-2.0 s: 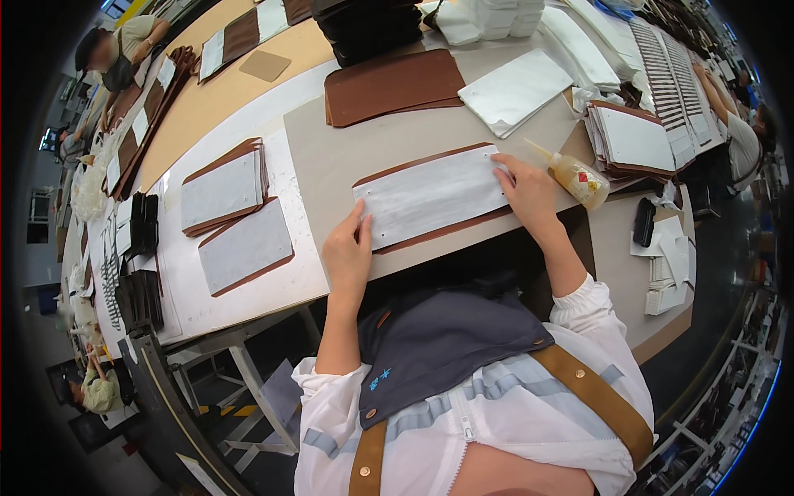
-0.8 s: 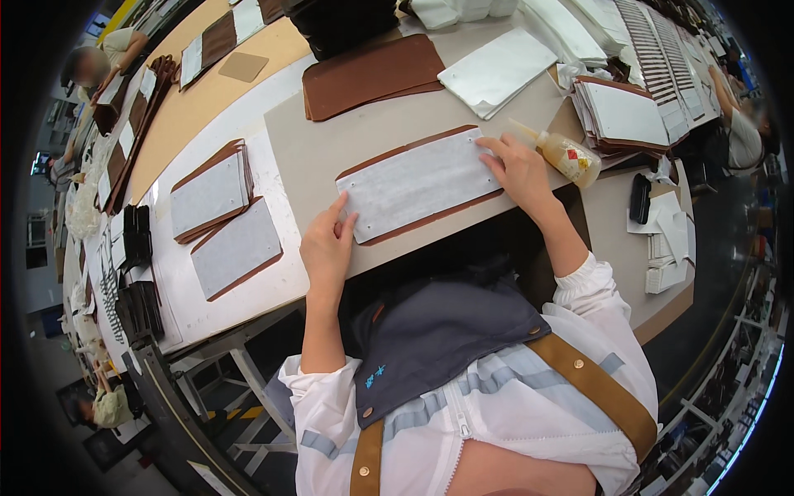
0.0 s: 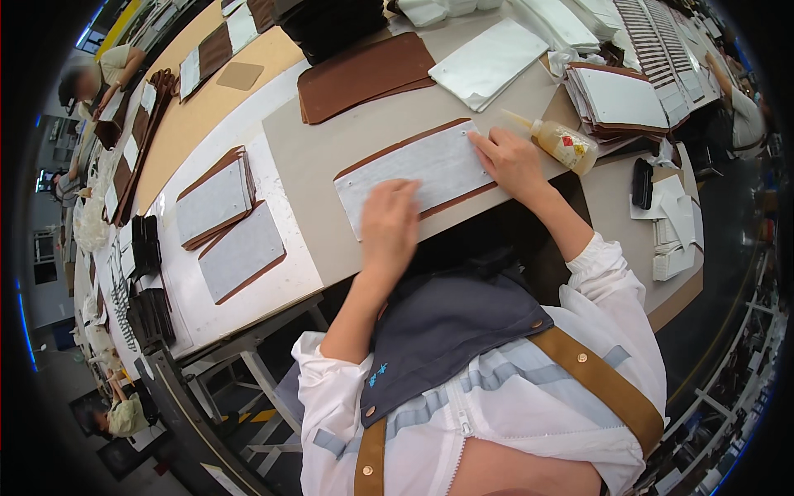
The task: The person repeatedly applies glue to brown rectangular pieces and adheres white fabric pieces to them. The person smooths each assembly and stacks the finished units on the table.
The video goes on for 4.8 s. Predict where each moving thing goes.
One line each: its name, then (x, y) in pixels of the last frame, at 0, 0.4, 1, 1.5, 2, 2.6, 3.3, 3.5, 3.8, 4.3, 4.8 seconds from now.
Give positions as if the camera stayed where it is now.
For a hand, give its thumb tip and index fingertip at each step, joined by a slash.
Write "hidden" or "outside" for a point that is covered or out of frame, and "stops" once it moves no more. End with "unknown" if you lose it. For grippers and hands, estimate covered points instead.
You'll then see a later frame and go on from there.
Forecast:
left hand: (414, 205)/(414, 180) (488, 222)/(479, 175) (486, 227)/(466, 169) (386, 266)/(358, 237) (368, 248)/(351, 219) (403, 203)/(373, 165) (364, 245)/(345, 208) (387, 265)/(374, 225) (378, 270)/(353, 229) (262, 256)/(304, 205) (291, 261)/(388, 235)
right hand: (480, 149)/(474, 136) (487, 152)/(479, 134) (476, 202)/(488, 143) (401, 265)/(380, 207) (396, 245)/(374, 201) (436, 179)/(445, 120) (476, 172)/(475, 128) (439, 228)/(419, 190) (416, 249)/(391, 225) (389, 273)/(365, 229) (387, 301)/(360, 267)

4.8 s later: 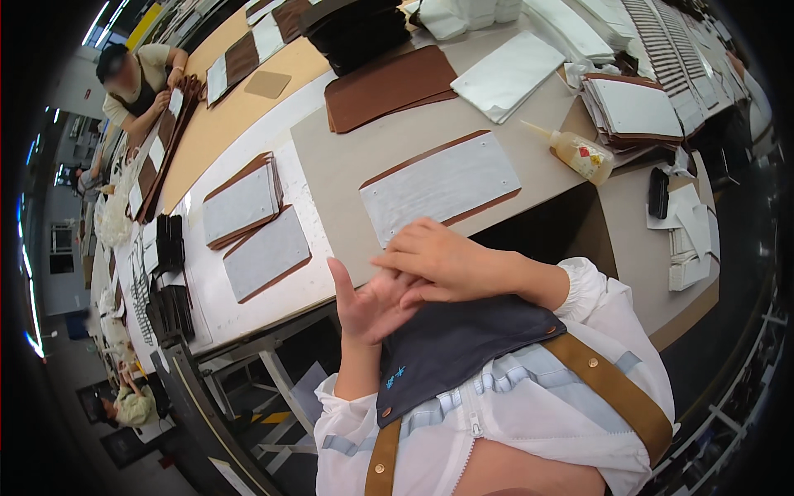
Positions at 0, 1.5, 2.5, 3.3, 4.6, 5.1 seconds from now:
white fabric piece: (439, 186) (439, 186) (439, 186) (435, 190) (240, 205) (240, 205)
brown leather piece: (464, 215) (464, 215) (464, 215) (444, 226) (247, 228) (247, 228)
left hand: (317, 261)/(413, 240) (332, 218)/(432, 207) (368, 203)/(392, 168) (369, 206)/(365, 201) (373, 122)/(370, 105) (362, 123)/(358, 118)
right hand: (409, 304)/(385, 269) (403, 257)/(400, 240) (376, 232)/(385, 147) (488, 180)/(505, 135) (497, 177)/(502, 152) (499, 179)/(503, 157)

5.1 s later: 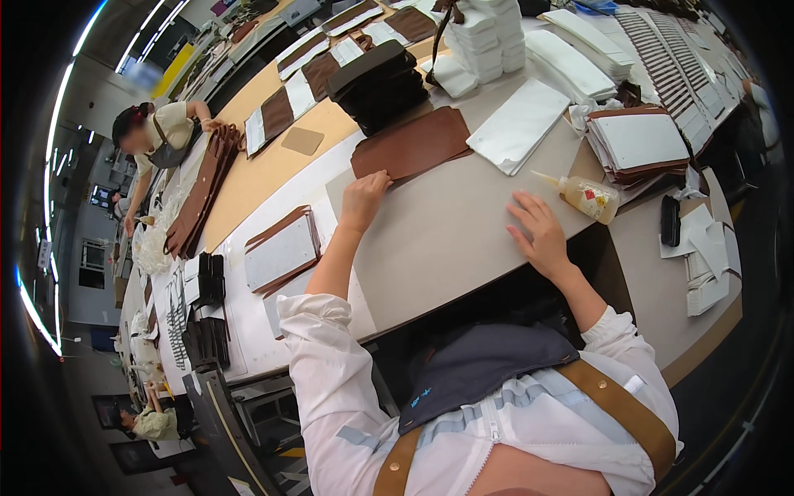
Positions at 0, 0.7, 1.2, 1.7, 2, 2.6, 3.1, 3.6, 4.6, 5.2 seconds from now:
brown leather piece: (411, 144) (451, 224) (458, 233) (461, 240) stops
glue squeeze bottle: (588, 198) (592, 196) (580, 183) (563, 186) (565, 191) (568, 191) (566, 191) (563, 193) (507, 214) (444, 236)
left hand: (389, 182)/(385, 177) (422, 274)/(432, 263) (433, 289)/(440, 270) (463, 311)/(444, 266) (419, 289)/(408, 263) (394, 292)/(392, 275) (388, 294)/(388, 282) stops
right hand: (513, 228)/(515, 206) (607, 204)/(620, 181) (599, 178)/(607, 164) (563, 187)/(582, 168) (563, 189)/(583, 173) (570, 189)/(586, 175) (567, 189)/(583, 176) (563, 192)/(582, 176) (503, 220)/(524, 189) (440, 245)/(450, 209)

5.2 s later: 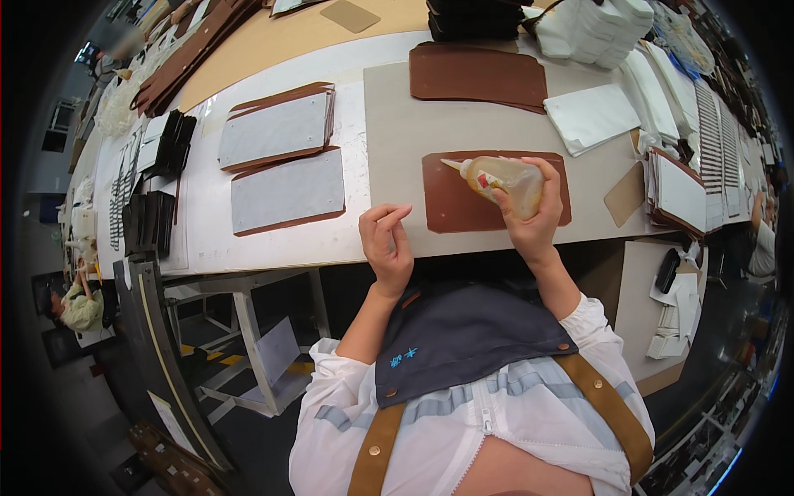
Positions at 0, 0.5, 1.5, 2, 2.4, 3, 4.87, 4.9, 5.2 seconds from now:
glue squeeze bottle: (501, 182) (488, 144) (500, 191) (632, 147) (624, 151) (625, 169) (571, 269) (569, 268) (538, 267)
left hand: (398, 219)/(407, 208) (392, 216)/(399, 204) (389, 215)/(396, 204) (382, 218)/(388, 204) (379, 217)/(386, 204) stops
right hand: (492, 190)/(524, 158) (494, 151)/(506, 110) (521, 189)/(514, 143) (652, 147)/(647, 129) (629, 149)/(637, 131) (629, 166)/(635, 144) (560, 276)/(598, 265) (556, 276)/(595, 265) (521, 279)/(565, 264)

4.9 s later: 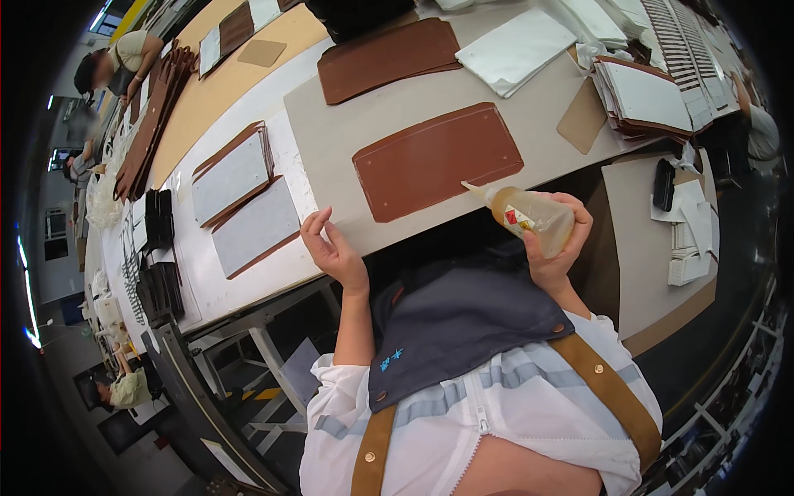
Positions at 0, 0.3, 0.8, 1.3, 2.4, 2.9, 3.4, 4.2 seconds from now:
glue squeeze bottle: (530, 217) (493, 226) (433, 235) (597, 134) (589, 133) stops
thin stack of white fabric sheets: (515, 51) (515, 51) (515, 51) (515, 51) (524, 40) (546, 27) outside (509, 28)
right hand: (519, 229)/(561, 204) (480, 244)/(520, 214) (435, 257)/(465, 206) (612, 139)/(631, 138) (494, 86)/(490, 74) (515, 49)/(511, 43) outside (501, 33)/(500, 35)

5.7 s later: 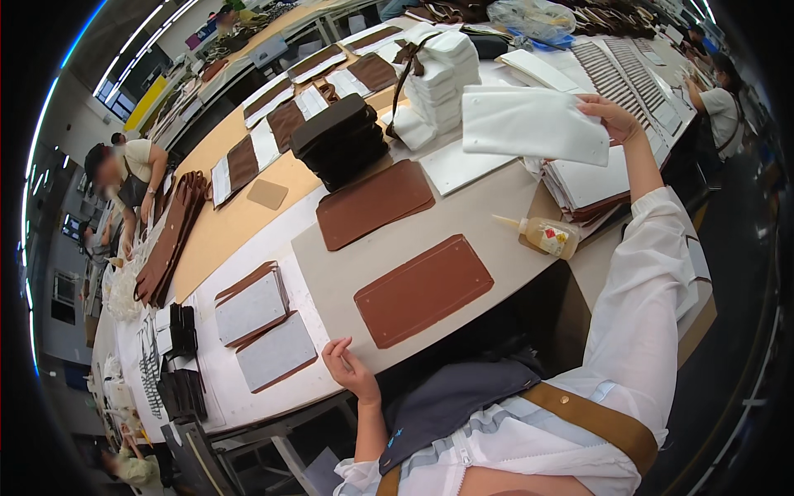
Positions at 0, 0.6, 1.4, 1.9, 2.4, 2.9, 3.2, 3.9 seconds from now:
bunch of white fabric sheets: (533, 124) (471, 156) (470, 158) (476, 159) (473, 168) stops
white fabric piece: hidden hidden (456, 150) (467, 128) (538, 110) (408, 215) (386, 231) (413, 230)
left hand: (344, 349)/(349, 341) (345, 351)/(350, 342) (365, 293)/(371, 276) (423, 187)/(434, 164) (469, 126)/(465, 126) (407, 177)/(416, 171) (378, 193)/(383, 197) (316, 237)/(321, 225)
right hand: (577, 108)/(560, 103) (451, 158)/(453, 152) (453, 155)/(458, 159) (484, 111)/(480, 115) (528, 89)/(525, 92) (451, 195)/(463, 146) (425, 253)/(411, 230) (470, 189)/(455, 187)

